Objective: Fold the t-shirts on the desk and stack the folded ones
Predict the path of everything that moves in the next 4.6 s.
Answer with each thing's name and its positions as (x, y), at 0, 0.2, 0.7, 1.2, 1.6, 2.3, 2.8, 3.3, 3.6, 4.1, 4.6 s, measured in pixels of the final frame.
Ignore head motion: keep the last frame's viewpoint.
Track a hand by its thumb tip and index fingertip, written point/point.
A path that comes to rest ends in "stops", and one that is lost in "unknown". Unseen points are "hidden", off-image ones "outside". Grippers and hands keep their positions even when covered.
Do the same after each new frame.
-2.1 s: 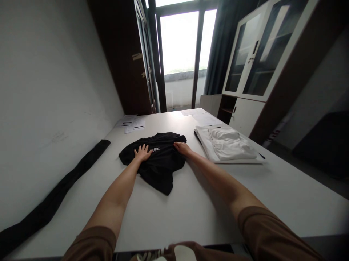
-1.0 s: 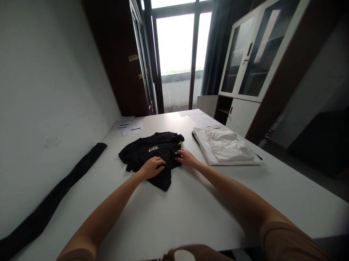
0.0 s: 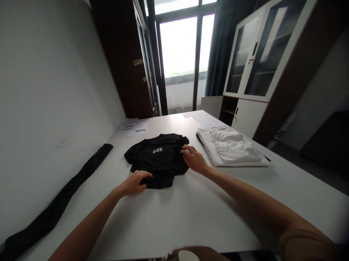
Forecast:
black t-shirt with white lettering: (159, 159) (159, 159) (161, 167) (165, 176) (164, 178) (164, 176) (165, 176) (164, 177) stops
left hand: (143, 185)/(153, 178) (146, 188)/(157, 178) (144, 199)/(141, 202) (130, 215)/(131, 218) (153, 170)/(156, 172) (132, 153)/(128, 151) (134, 154)/(136, 154) (133, 157)/(133, 156) (130, 154)/(128, 155) (123, 159)/(125, 153) (131, 149)/(132, 147)
right hand: (185, 159)/(179, 154) (188, 173)/(175, 167) (193, 178)/(194, 178) (207, 219)/(201, 216) (184, 154)/(183, 155) (186, 147)/(186, 144) (187, 143)/(188, 137) (192, 137)/(193, 138) (193, 136)/(194, 136) (187, 142)/(190, 137) (188, 138)/(190, 134)

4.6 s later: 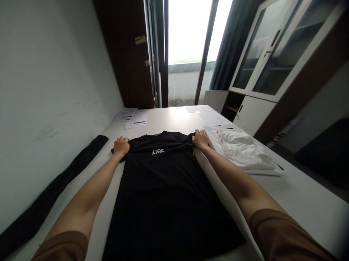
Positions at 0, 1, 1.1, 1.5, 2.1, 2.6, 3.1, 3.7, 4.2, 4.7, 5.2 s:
black t-shirt with white lettering: (161, 176) (159, 170) (159, 168) (157, 169) (159, 170) (160, 172) (160, 174) (159, 173) stops
left hand: (128, 144)/(130, 142) (148, 138)/(146, 134) (148, 137)/(145, 133) (149, 137)/(147, 136) (202, 200)/(204, 181) (222, 236)/(223, 208) (219, 235)/(219, 206) (215, 227)/(215, 199) (212, 224)/(212, 197) (165, 171)/(161, 161) (145, 162)/(140, 156)
right hand: (193, 136)/(195, 132) (175, 136)/(175, 131) (176, 135)/(176, 131) (192, 145)/(192, 141) (192, 146)/(190, 143) (191, 147)/(192, 141) (189, 146)/(188, 141) (187, 148)/(187, 141) (186, 150)/(185, 143) (174, 158)/(171, 150) (175, 157)/(174, 150)

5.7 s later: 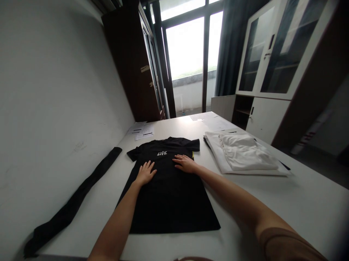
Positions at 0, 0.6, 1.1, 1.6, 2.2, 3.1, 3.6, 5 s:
left hand: (156, 170)/(154, 163) (167, 174)/(165, 165) (150, 169)/(146, 163) (170, 177)/(167, 167) (157, 178)/(154, 167) (163, 178)/(163, 168) (146, 171)/(144, 164) (151, 162)/(149, 159)

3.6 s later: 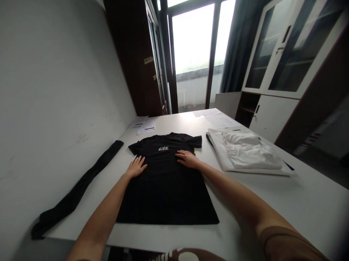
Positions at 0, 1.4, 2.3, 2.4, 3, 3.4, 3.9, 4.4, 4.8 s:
left hand: (147, 165)/(145, 158) (153, 157)/(151, 153) (147, 161)/(144, 155) (147, 160)/(144, 155) (171, 188)/(173, 174) unknown
right hand: (178, 161)/(175, 155) (178, 161)/(175, 155) (178, 161)/(175, 156) (178, 161)/(175, 155) (177, 161)/(174, 155) (178, 161)/(175, 155) (178, 161)/(175, 155) (178, 161)/(175, 155) (186, 153)/(185, 149)

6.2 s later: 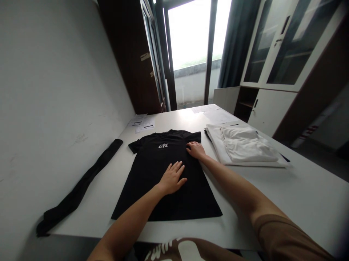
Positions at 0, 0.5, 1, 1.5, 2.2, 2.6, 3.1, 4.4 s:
left hand: (187, 180)/(186, 167) (195, 194)/(195, 175) (202, 205)/(204, 181) (196, 193)/(197, 175) (187, 180)/(183, 166) (189, 185)/(189, 170) (191, 190)/(193, 173) unknown

